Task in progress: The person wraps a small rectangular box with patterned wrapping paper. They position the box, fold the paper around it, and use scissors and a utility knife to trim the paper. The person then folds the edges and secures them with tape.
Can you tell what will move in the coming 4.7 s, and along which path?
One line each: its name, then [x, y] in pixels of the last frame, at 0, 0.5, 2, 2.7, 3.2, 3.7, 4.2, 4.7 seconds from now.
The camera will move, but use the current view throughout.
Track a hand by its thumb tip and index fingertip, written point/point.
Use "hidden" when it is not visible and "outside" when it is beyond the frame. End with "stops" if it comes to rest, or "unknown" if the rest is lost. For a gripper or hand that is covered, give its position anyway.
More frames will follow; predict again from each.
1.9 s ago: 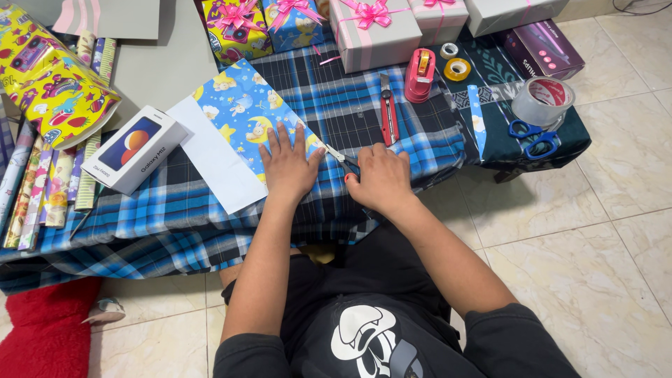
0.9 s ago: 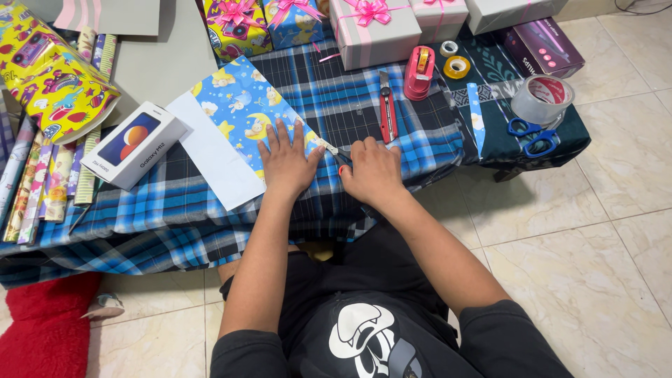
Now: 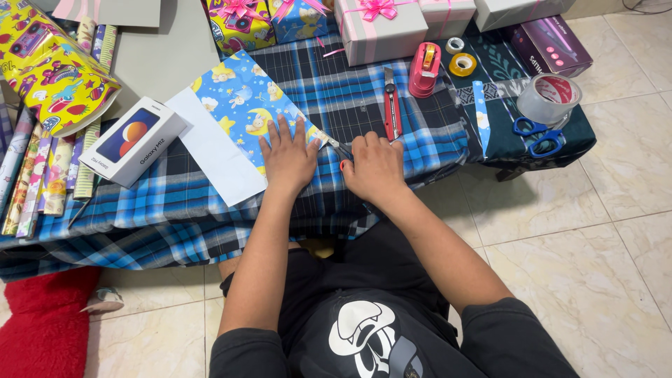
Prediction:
blue moon-patterned wrapping paper sheet: [239, 122] [242, 120] [251, 113] [254, 110] [238, 40] [180, 32] [181, 51] [181, 60]
black scissors with red-lined handles: [342, 150] [344, 151] [346, 128] [340, 113] [310, 71] [286, 60] [284, 80] [279, 83]
left hand: [316, 139]/[298, 118] [317, 140]/[299, 119] [313, 135]/[298, 112] [265, 99]/[248, 68] [219, 32]/outside [207, 40]/outside [227, 99]/[210, 73] [226, 105]/[216, 87]
right hand: [344, 163]/[358, 152] [345, 163]/[357, 152] [352, 140]/[362, 128] [345, 124]/[354, 111] [318, 89]/[328, 71] [290, 74]/[302, 62] [291, 91]/[299, 80] [290, 94]/[292, 79]

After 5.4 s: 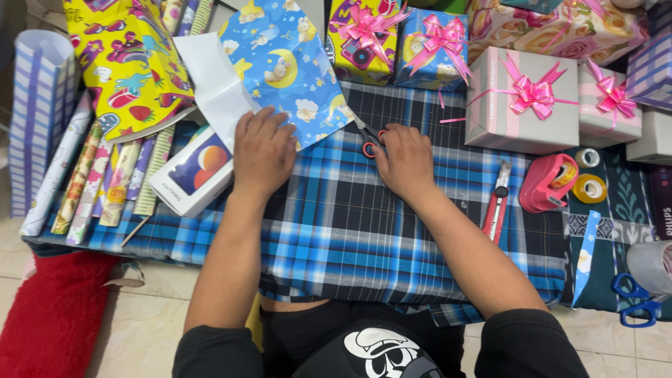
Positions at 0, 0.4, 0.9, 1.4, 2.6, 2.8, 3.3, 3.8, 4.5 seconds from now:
blue moon-patterned wrapping paper sheet: [265, 76] [274, 70] [268, 72] [247, 72] [243, 73] stops
black scissors with red-lined handles: [366, 134] [362, 137] [360, 138] [363, 127] [354, 113] [355, 115] [359, 115] [363, 117] [361, 120]
left hand: [293, 141]/[293, 129] [295, 141]/[296, 131] [311, 139]/[303, 120] [312, 102]/[298, 57] [318, 117]/[316, 109] [314, 113]/[316, 108] [311, 112]/[314, 104] stops
right hand: [374, 151]/[383, 139] [375, 150]/[384, 138] [369, 151]/[382, 138] [367, 141]/[380, 129] [361, 130]/[374, 117] [359, 130]/[371, 114] [362, 126]/[373, 113] [360, 128]/[374, 114] [359, 131]/[371, 117]

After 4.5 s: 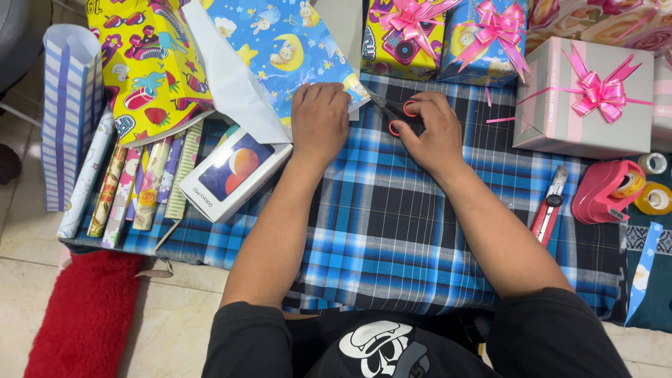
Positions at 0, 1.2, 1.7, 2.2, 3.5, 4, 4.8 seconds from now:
blue moon-patterned wrapping paper sheet: [274, 60] [282, 55] [298, 60] [333, 60] [298, 69] [279, 64] [276, 51]
black scissors with red-lined handles: [391, 110] [405, 115] [453, 136] [452, 128] stops
red utility knife: [549, 208] [549, 208] [549, 208] [538, 250] [420, 122] [397, 113] [387, 125]
left hand: [343, 109]/[348, 99] [359, 111]/[352, 96] [374, 116]/[370, 110] [488, 190]/[503, 162] [369, 128]/[361, 105] [354, 125]/[347, 114] [339, 103]/[334, 106]
right hand: [396, 126]/[410, 111] [394, 131]/[413, 115] [451, 141]/[457, 123] [541, 182]/[567, 178] [423, 142]/[431, 112] [393, 126]/[402, 95] [395, 142]/[391, 110]

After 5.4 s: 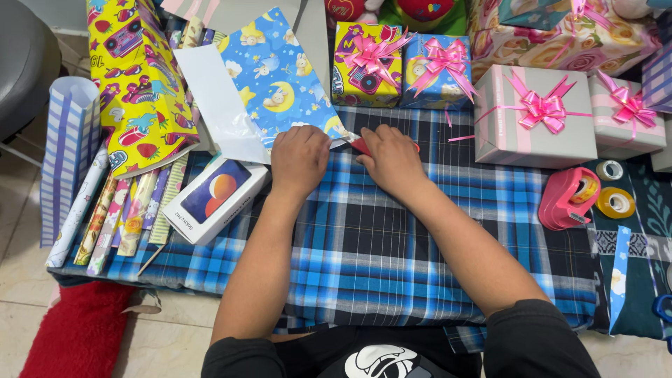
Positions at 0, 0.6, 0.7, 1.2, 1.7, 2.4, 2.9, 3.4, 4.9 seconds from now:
blue moon-patterned wrapping paper sheet: [260, 94] [263, 89] [264, 88] [265, 82] [271, 83] [270, 87] [278, 87] [284, 94] [303, 128]
red utility knife: [360, 145] [359, 148] [361, 148] [363, 151] [362, 148] [363, 143] [370, 142] [369, 146] [389, 179]
left hand: [329, 144]/[326, 142] [325, 145]/[326, 139] [324, 145]/[324, 140] [320, 143]/[321, 144] [324, 143]/[324, 148] [327, 145]/[328, 150] [333, 144]/[332, 150] [337, 154]/[335, 161] [366, 202]/[353, 193]
right hand: [360, 162]/[364, 130] [363, 160]/[363, 129] [363, 162]/[366, 131] [362, 165]/[368, 140] [360, 160]/[366, 144] [360, 155]/[369, 139] [368, 155]/[376, 137] [365, 157]/[373, 141] [386, 186]/[392, 165]

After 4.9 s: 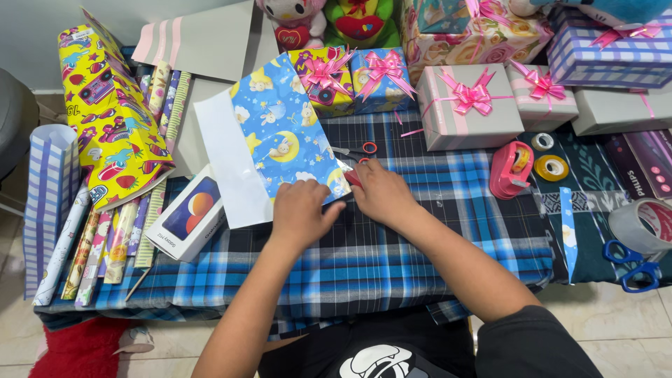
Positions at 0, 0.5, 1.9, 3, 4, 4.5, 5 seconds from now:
blue moon-patterned wrapping paper sheet: [269, 143] [269, 141] [272, 144] [274, 147] [286, 155] [288, 151] [301, 157]
red utility knife: [353, 180] [354, 178] [352, 173] [350, 169] [363, 188] [366, 189] [377, 188]
left hand: [336, 203]/[324, 197] [324, 167]/[308, 139] [333, 172]/[311, 142] [336, 176]/[315, 145] [334, 167]/[326, 136] [306, 151]/[287, 123] [289, 146]/[259, 135]
right hand: [354, 189]/[356, 170] [356, 188]/[357, 168] [354, 184]/[357, 167] [351, 180]/[354, 159] [367, 201]/[368, 180] [370, 199]/[370, 183] [374, 195]/[373, 174]

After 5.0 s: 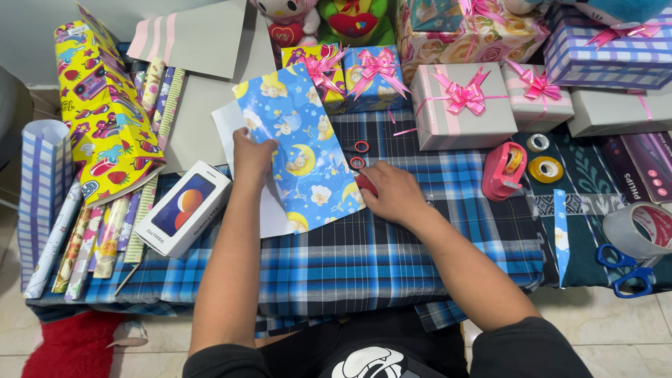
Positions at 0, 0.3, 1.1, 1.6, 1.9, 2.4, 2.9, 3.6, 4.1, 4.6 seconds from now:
blue moon-patterned wrapping paper sheet: [291, 152] [290, 149] [309, 146] [276, 149] [254, 143] [267, 123] [252, 156] [260, 167] [263, 178] [257, 181]
red utility knife: [366, 185] [373, 180] [400, 167] [360, 181] [346, 179] [359, 164] [346, 187] [348, 185] [355, 200] [357, 204]
left hand: [278, 141]/[248, 130] [266, 121]/[262, 124] [309, 91]/[292, 82] [246, 139]/[246, 130] [219, 126]/[221, 119] [216, 80]/[220, 77] [216, 140]/[212, 129] [314, 181]/[297, 152] [322, 198]/[306, 168] [325, 187]/[309, 158]
right hand: [362, 192]/[363, 171] [372, 188]/[366, 168] [399, 175]/[393, 157] [362, 190]/[355, 169] [346, 189]/[339, 163] [358, 176]/[354, 150] [340, 198]/[338, 170] [355, 201]/[346, 178] [361, 212]/[355, 194] [361, 221]/[354, 196]

